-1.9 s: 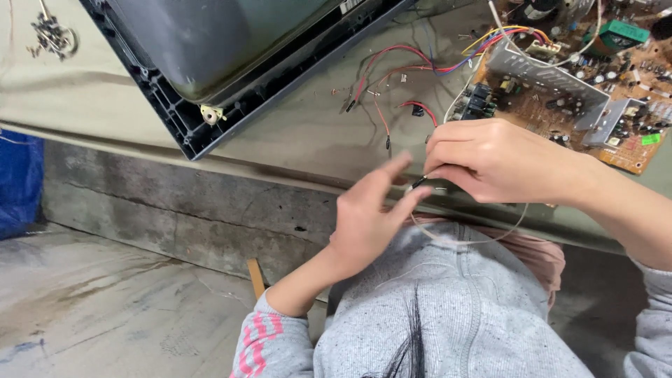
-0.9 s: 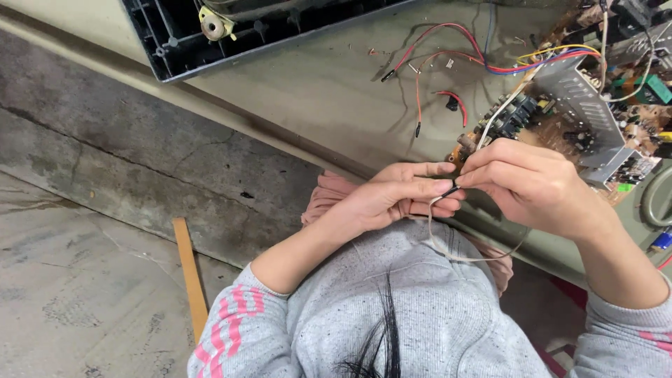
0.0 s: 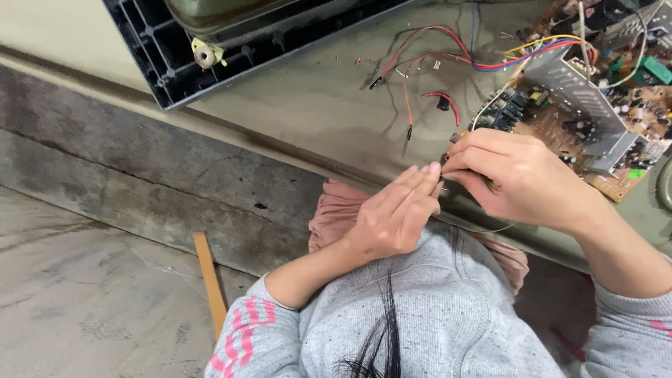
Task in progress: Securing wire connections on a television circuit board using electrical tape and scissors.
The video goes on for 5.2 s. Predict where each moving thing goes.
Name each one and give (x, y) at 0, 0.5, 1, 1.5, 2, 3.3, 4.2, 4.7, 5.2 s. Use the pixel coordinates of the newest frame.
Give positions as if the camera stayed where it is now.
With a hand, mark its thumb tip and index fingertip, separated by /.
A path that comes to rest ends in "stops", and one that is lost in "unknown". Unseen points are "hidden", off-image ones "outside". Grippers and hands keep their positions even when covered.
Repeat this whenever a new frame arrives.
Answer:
white wire with black-wrapped splice: (441, 176) (452, 185) (448, 190) (454, 194) (462, 182) (451, 191) (461, 188) (478, 191) (460, 192)
left hand: (446, 183)/(432, 204) (404, 149)/(425, 145) (435, 194)/(443, 199) (441, 185)/(442, 202) (464, 191)/(457, 191) (452, 195)/(439, 205) (459, 195)/(449, 187) (469, 194)/(470, 194) (450, 210)/(469, 212)
right hand: (446, 172)/(449, 171) (475, 174)/(470, 173) (490, 177)/(484, 177) (491, 175)/(486, 176) (489, 168)/(475, 176) (466, 184)/(466, 181) (467, 184)/(480, 187) (497, 183)/(492, 189) outside

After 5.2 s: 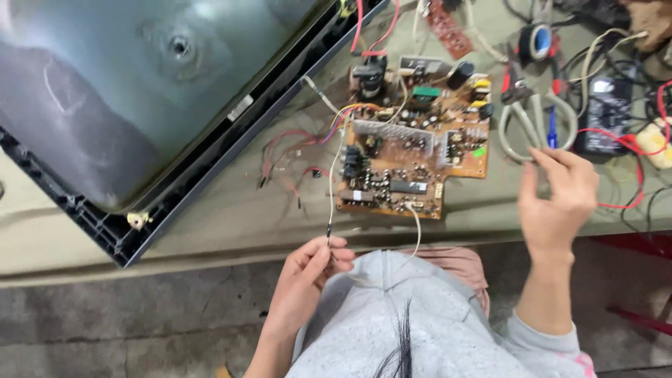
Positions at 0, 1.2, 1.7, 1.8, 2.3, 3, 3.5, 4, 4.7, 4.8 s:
white wire with black-wrapped splice: (329, 230) (341, 225) (333, 224) (333, 231) (318, 224) (324, 222) (327, 221) (322, 213) (357, 154) (364, 146)
red lighter: hidden hidden hidden hidden (457, 176) (344, 232) (349, 236) (380, 228) (565, 166) (556, 156)
left hand: (325, 246)/(345, 240) (343, 231)/(332, 213) (332, 247)/(328, 210) (329, 244)/(340, 223) (321, 247)/(330, 247) (323, 248)/(333, 245) (332, 252)/(337, 243) (330, 241)/(336, 239) (373, 194)/(369, 183) (380, 187)/(377, 173)

